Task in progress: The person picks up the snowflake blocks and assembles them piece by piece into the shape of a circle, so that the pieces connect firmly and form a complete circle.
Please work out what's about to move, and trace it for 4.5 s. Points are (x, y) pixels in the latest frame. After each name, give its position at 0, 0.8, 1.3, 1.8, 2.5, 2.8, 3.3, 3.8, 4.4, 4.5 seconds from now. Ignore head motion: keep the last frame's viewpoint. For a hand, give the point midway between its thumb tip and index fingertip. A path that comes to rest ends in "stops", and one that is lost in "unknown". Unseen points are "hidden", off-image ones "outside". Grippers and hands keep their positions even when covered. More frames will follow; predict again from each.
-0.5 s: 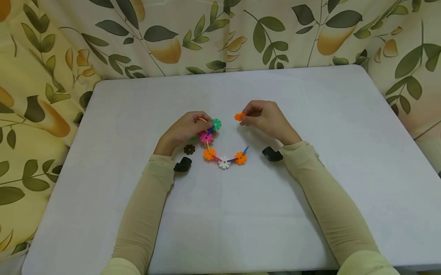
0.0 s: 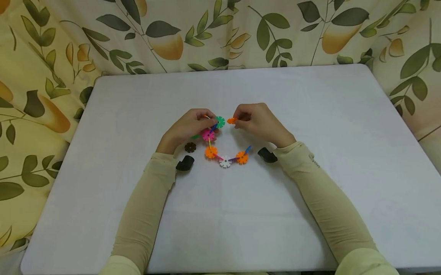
multicolored chain of snowflake blocks: (211, 152) (212, 152) (211, 149) (212, 152) (211, 158) (202, 162) (192, 167) (183, 169) stops
orange snowflake block: (232, 121) (230, 122) (231, 120) (228, 120) (214, 123) (206, 126) (189, 132) (182, 133) (182, 133) (185, 134)
left hand: (225, 122) (228, 123) (231, 121) (227, 122) (215, 126) (206, 130) (191, 135) (184, 137) stops
right hand: (243, 123) (240, 123) (242, 122) (237, 122) (240, 116) (239, 116) (215, 111) (202, 117) (206, 131) (210, 129)

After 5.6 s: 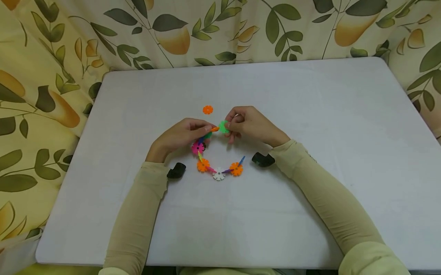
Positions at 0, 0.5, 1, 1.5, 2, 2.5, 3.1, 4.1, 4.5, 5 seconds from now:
multicolored chain of snowflake blocks: (203, 165) (206, 166) (209, 167) (204, 170) (200, 176) (188, 185) (211, 176) (216, 168) (218, 168) (219, 170)
orange snowflake block: (214, 129) (215, 130) (217, 130) (198, 137) (179, 145) (174, 149) (199, 141) (211, 130) stops
light green snowflake block: (224, 127) (224, 128) (224, 128) (219, 130) (184, 138) (178, 142) (205, 134) (218, 124) stops
dark brown snowflake block: (204, 145) (204, 145) (204, 145) (204, 145) (204, 145) (195, 146) (228, 131) (229, 122) (229, 125) (231, 125)
left hand: (221, 130) (223, 131) (225, 131) (224, 131) (191, 138) (186, 142) (212, 134) (224, 124) (227, 124) (228, 125)
right hand: (233, 126) (233, 127) (232, 128) (229, 126) (218, 132) (211, 143) (237, 131) (240, 125) stops

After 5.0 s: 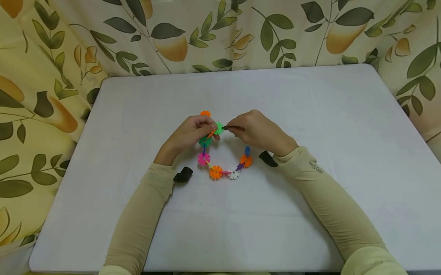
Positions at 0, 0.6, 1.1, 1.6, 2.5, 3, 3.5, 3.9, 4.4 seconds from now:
orange snowflake block: (211, 134) (213, 134) (212, 135) (204, 141) (198, 149) (198, 149) (199, 148) hidden hidden
light green snowflake block: (218, 128) (220, 128) (219, 128) (208, 134) (203, 143) (202, 145) (204, 139) (207, 134) (208, 133)
dark brown snowflake block: (227, 128) (228, 128) (227, 126) (215, 130) (208, 138) (208, 137) (210, 134) (216, 132) (218, 132)
orange snowflake block: (205, 115) (205, 115) (205, 115) (205, 115) (205, 115) (212, 116) (224, 123) (227, 130) (227, 132)
left hand: (225, 129) (226, 129) (226, 129) (217, 132) (214, 138) (215, 139) (219, 138) (223, 136) (226, 136)
right hand: (235, 131) (237, 131) (234, 130) (242, 122) (213, 115) (220, 115) (233, 121) (236, 128) (235, 130)

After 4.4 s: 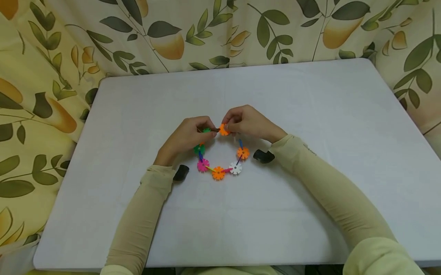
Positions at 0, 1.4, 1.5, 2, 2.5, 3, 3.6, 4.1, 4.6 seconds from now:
multicolored chain of snowflake blocks: (218, 173) (221, 169) (221, 169) (223, 161) (229, 155) (233, 156) (233, 155) (236, 158) (236, 161)
dark brown snowflake block: (215, 130) (214, 126) (214, 126) (211, 120) (212, 117) (213, 119) (212, 122) (212, 127) (212, 130)
orange snowflake block: (225, 129) (221, 125) (221, 124) (217, 117) (218, 112) (220, 115) (218, 118) (218, 122) (219, 127)
left hand: (224, 134) (220, 129) (220, 129) (216, 123) (216, 119) (218, 116) (224, 118) (224, 123) (224, 128)
right hand: (233, 128) (238, 116) (243, 116) (252, 130) (251, 124) (248, 122) (242, 119) (237, 125) (235, 128)

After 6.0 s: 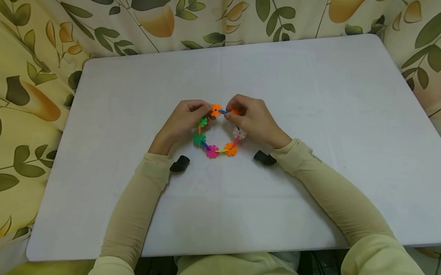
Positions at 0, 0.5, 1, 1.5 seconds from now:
multicolored chain of snowflake blocks: (230, 149) (237, 141) (238, 148) (236, 151)
orange snowflake block: (200, 130) (210, 118) (207, 129) hidden
light green snowflake block: (203, 121) (212, 110) (206, 115) (207, 119)
orange snowflake block: (216, 110) (228, 101) (224, 108) (222, 113)
left hand: (220, 110) (226, 114) (230, 111) (228, 114)
right hand: (235, 114) (247, 107) (243, 113) (240, 117)

